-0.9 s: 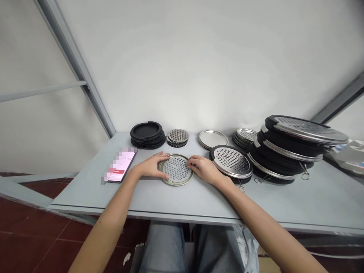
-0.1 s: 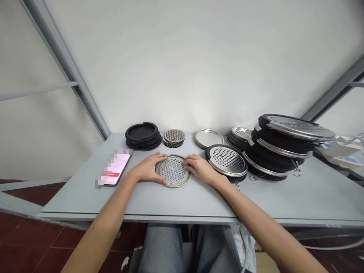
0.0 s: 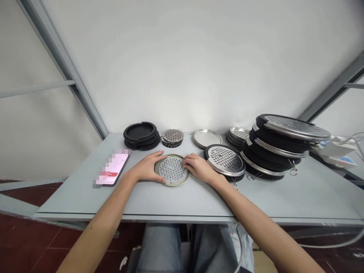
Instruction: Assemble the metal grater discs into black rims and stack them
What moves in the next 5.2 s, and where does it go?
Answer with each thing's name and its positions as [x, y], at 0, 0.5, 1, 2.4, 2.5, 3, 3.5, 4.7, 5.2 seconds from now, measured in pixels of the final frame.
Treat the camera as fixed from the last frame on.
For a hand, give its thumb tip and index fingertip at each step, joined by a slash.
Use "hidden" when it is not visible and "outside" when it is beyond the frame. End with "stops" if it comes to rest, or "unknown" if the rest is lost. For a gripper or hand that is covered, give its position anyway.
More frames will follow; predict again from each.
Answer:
perforated metal grater disc: [173, 170] [175, 162] [176, 161] [179, 167] stops
left hand: [165, 184]/[168, 157] [173, 174]/[170, 153] [176, 169]/[172, 154] [179, 164]/[177, 155] [179, 166]/[177, 155] [178, 183]/[178, 156] unknown
right hand: [184, 165]/[182, 168] [182, 162]/[182, 152] [183, 161]/[185, 154] [180, 159]/[180, 155] [180, 159]/[180, 154] [182, 158]/[179, 155] stops

